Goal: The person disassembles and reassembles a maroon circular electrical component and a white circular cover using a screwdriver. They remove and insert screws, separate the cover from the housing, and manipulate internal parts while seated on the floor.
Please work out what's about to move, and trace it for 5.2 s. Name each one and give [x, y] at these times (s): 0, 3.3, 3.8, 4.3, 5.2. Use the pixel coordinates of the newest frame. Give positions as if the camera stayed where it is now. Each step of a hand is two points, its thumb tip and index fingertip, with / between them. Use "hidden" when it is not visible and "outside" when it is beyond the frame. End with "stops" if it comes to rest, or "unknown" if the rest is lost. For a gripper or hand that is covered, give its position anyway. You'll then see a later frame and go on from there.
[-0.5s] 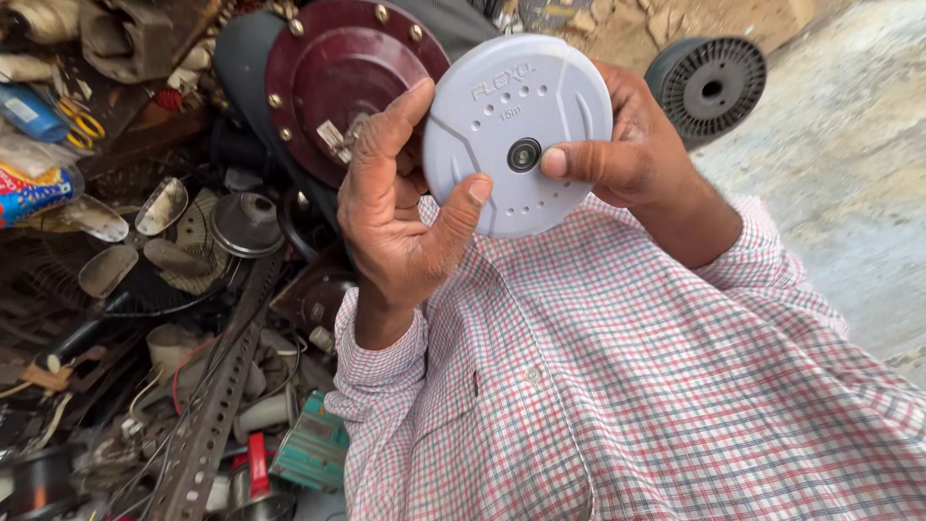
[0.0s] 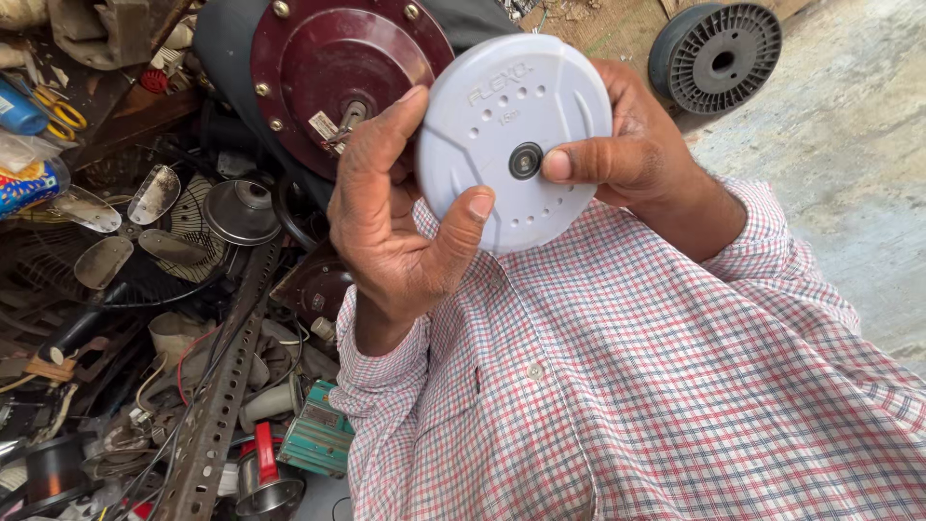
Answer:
white circular cover: [515, 143] outside outside outside outside
small red and white electrical component: hidden hidden hidden [33, 127] [359, 312]
right hand: [551, 174]/[507, 106] outside outside outside outside

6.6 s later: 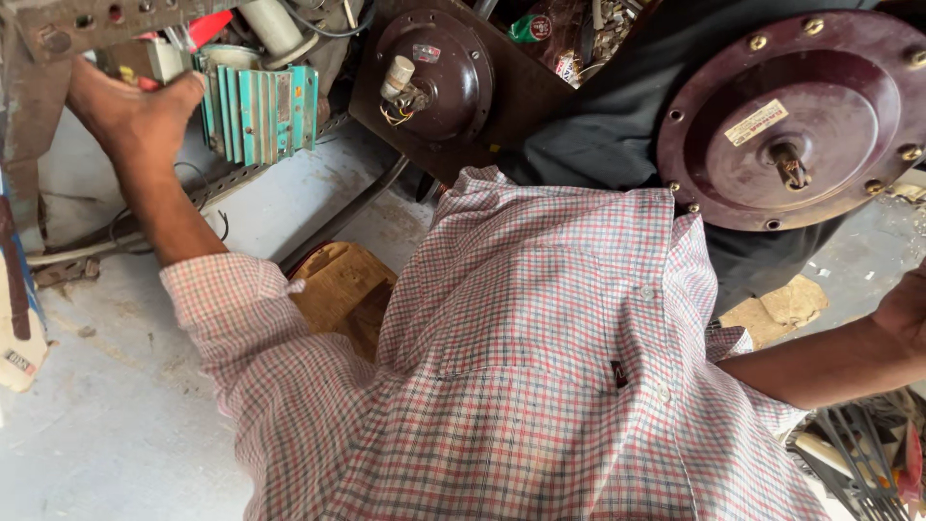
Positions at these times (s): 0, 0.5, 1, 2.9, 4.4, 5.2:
white circular cover: hidden hidden outside [907, 216] [692, 288] [692, 288]
small red and white electrical component: [166, 55] hidden hidden hidden [584, 290] hidden
left hand: [189, 89]/[114, 47] [201, 15]/outside [183, 10]/outside outside [649, 303]/[692, 279] [689, 329]/[707, 293]

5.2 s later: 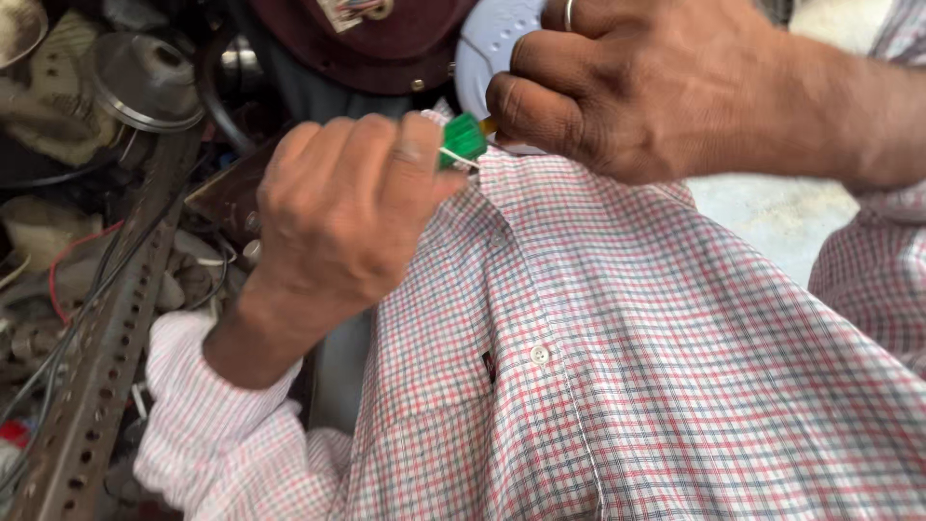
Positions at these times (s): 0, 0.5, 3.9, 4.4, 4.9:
green-handled screwdriver: [463, 139] [476, 209] hidden outside hidden
left hand: [462, 167]/[428, 124] [485, 223]/[420, 187] unknown
right hand: [506, 144]/[526, 97] [527, 178]/[520, 135] unknown

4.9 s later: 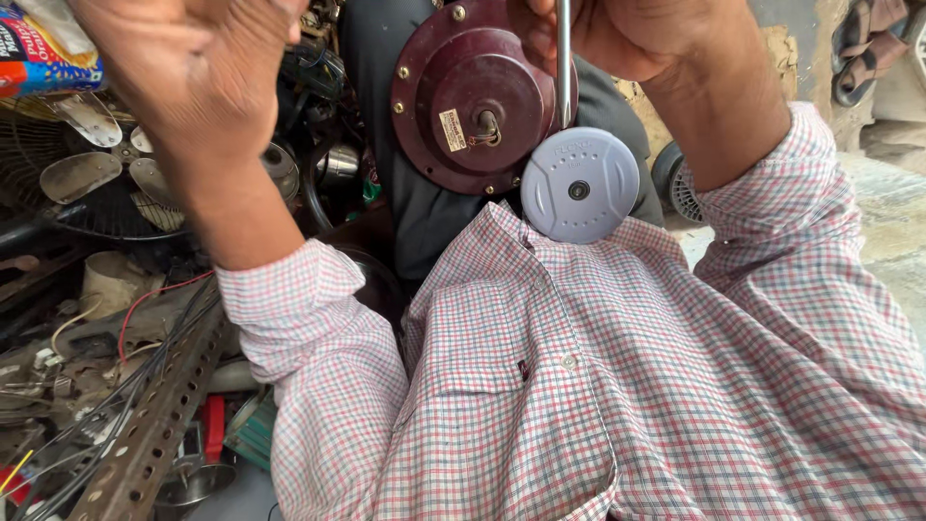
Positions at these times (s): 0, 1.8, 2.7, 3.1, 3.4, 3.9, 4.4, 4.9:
white circular cover: [580, 185] [580, 185] [580, 185] [580, 185] [574, 199] [559, 204] stops
green-handled screwdriver: hidden [459, 56] [466, 157] [472, 229] [503, 268] [503, 251] [515, 248] [547, 235]
left hand: outside [452, 89]/[427, 33] [419, 178]/[418, 147] [459, 249]/[441, 220] [485, 286]/[490, 268] [483, 270]/[492, 248] [497, 270]/[515, 244] [540, 254]/[518, 253]

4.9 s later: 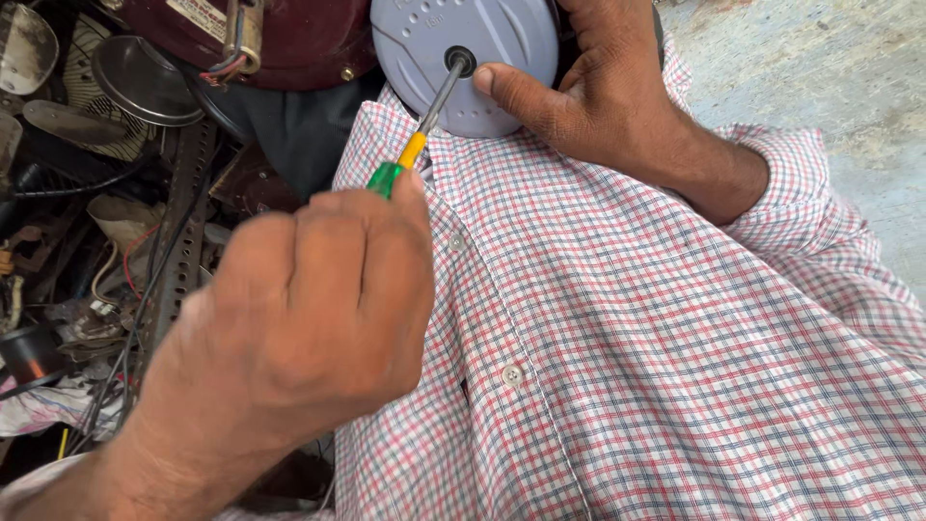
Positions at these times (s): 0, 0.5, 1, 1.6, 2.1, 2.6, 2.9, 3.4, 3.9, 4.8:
white circular cover: [464, 55] [458, 58] [462, 52] [458, 53] [459, 51] [458, 50] [459, 50] [459, 50] [459, 46] [453, 13]
green-handled screwdriver: [394, 174] [421, 150] [407, 152] [400, 155] [400, 136] [404, 132] [399, 138] [394, 141] [367, 178] [475, 68]
left hand: [387, 214]/[340, 229] [387, 152]/[380, 202] [389, 169]/[330, 190] [380, 148]/[321, 179] [334, 165]/[337, 200] [327, 171]/[332, 188] [306, 178]/[321, 192] [312, 179]/[321, 190] [378, 195]/[320, 162] [450, 82]/[444, 45]
right hand: [495, 86]/outside [492, 87]/[508, 2] [494, 79]/outside [491, 81]/[508, 8] [492, 79]/[509, 2] [492, 77]/outside [492, 79]/outside [489, 80]/outside [488, 76]/outside [473, 74]/outside

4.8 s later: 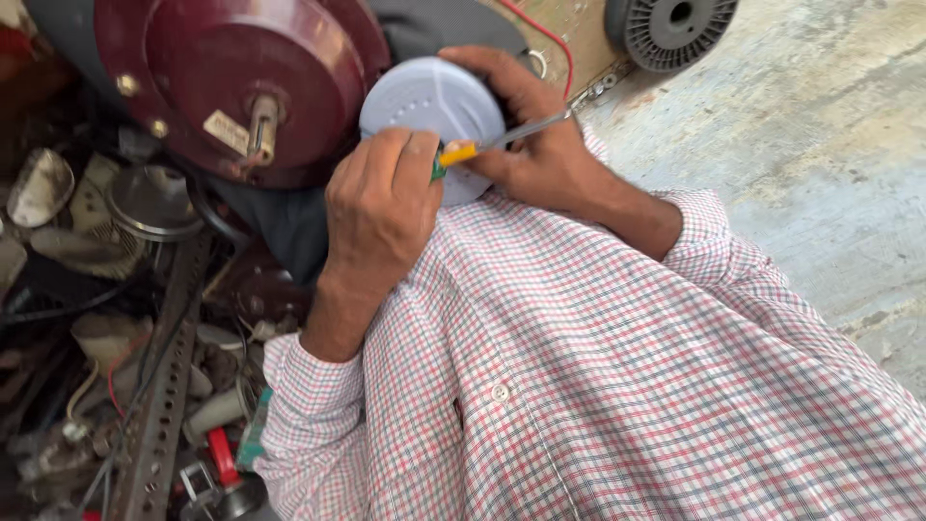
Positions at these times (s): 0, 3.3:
green-handled screwdriver: [451, 155] outside
left hand: [431, 168]/[425, 139] outside
right hand: [450, 160]/[450, 57] outside

